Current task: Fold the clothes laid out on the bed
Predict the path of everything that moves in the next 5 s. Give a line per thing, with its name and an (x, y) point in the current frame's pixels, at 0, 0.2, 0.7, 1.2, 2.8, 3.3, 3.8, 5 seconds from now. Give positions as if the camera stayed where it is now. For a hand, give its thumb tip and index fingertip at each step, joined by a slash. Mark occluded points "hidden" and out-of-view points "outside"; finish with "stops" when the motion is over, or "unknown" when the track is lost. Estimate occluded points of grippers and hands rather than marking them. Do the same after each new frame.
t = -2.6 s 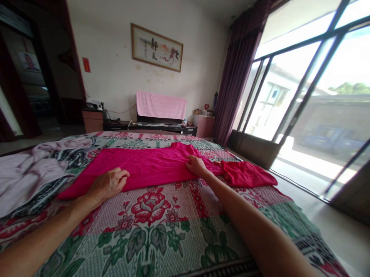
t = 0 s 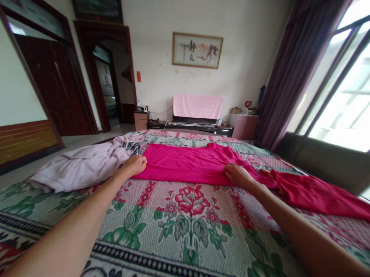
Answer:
magenta T-shirt: (186, 163) (186, 163) (187, 163) (188, 163) (193, 168) (191, 178) stops
left hand: (144, 163)/(145, 165) (142, 161)/(143, 162) (144, 162)/(147, 161) (140, 179)/(145, 174) (124, 175)/(133, 177) (123, 185)/(123, 189) (133, 183)/(130, 186) (133, 182)/(130, 185)
right hand: (226, 171)/(223, 173) (228, 169)/(224, 170) (228, 171)/(225, 171) (248, 187)/(241, 180) (271, 190)/(265, 196) unknown

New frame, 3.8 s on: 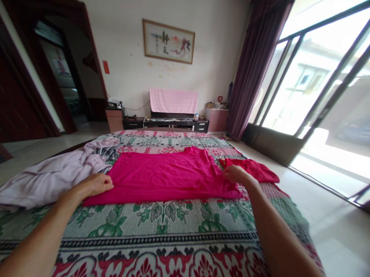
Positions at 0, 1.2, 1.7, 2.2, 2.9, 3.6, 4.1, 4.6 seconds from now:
magenta T-shirt: (165, 176) (164, 175) (162, 177) (163, 178) (165, 179) (166, 181) (166, 182) (170, 183)
left hand: (111, 186)/(109, 189) (111, 185)/(109, 188) (110, 184)/(110, 187) (110, 185)/(111, 187) (111, 185)/(111, 187) (110, 185)/(111, 188) (130, 156)/(133, 155) (131, 157)/(132, 155)

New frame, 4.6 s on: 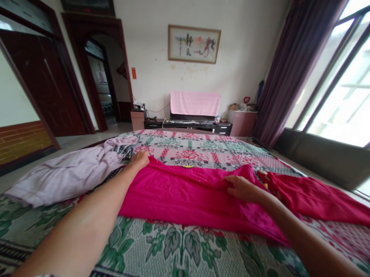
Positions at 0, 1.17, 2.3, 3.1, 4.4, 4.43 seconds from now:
magenta T-shirt: (190, 196) (187, 195) (186, 195) (183, 193) stops
left hand: (147, 158)/(149, 156) (124, 173)/(129, 172) (135, 174)/(136, 170) stops
right hand: (231, 190)/(228, 190) (242, 189)/(239, 189) unknown

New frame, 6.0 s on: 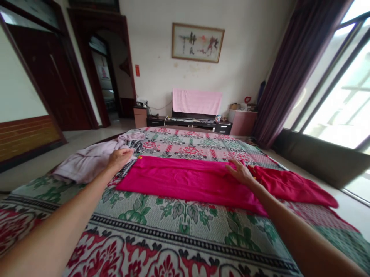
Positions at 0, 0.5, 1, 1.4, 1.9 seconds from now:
right hand: (227, 166)/(227, 161) (197, 178)/(193, 177) stops

